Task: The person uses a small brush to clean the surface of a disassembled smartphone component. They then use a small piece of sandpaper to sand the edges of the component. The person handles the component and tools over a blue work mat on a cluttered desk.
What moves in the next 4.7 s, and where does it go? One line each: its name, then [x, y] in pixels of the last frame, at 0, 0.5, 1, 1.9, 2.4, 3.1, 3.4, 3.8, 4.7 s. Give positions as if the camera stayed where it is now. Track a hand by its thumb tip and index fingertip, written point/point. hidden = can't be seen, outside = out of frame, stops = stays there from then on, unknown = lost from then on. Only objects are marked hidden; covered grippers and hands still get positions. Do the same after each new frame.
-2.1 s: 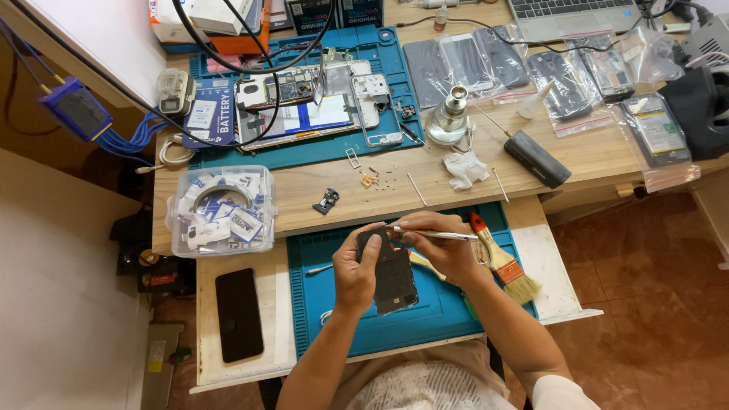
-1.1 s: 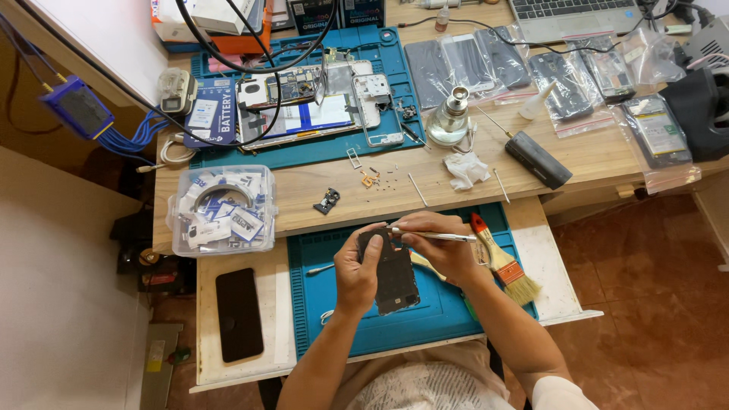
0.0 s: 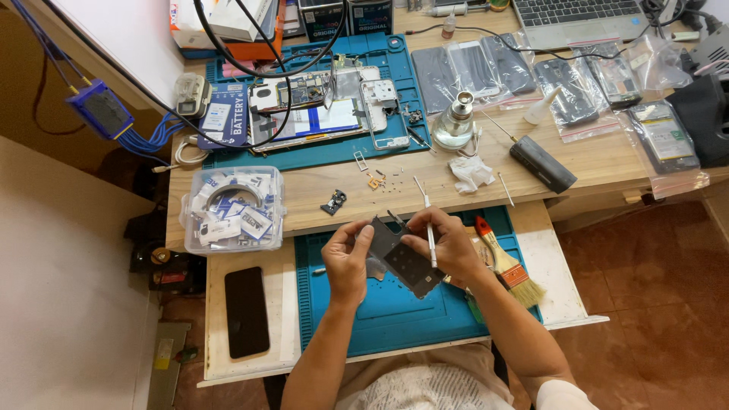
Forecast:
phone back cover, dark inside and pale outside: [402, 257] [411, 274] [416, 238] [377, 236] [418, 212] [407, 225] [407, 225] [407, 224] [398, 240]
slim silver precision knife: [431, 233] [431, 246] [459, 234] [413, 264] [451, 247] [438, 255] stops
left hand: [371, 226]/[372, 220] [382, 231]/[383, 245] [367, 223]/[364, 207] [324, 227]/[375, 199] [354, 223]/[355, 222] [366, 218]/[356, 201] [365, 216]/[358, 198] [367, 217]/[353, 194] [375, 226]/[376, 199]
right hand: [404, 240]/[408, 226] [408, 257]/[410, 246] [426, 228]/[438, 205] [381, 262]/[381, 251] [410, 236]/[426, 227] [402, 250]/[409, 241] [403, 249]/[409, 240] [404, 246]/[409, 238] [396, 273]/[415, 231]

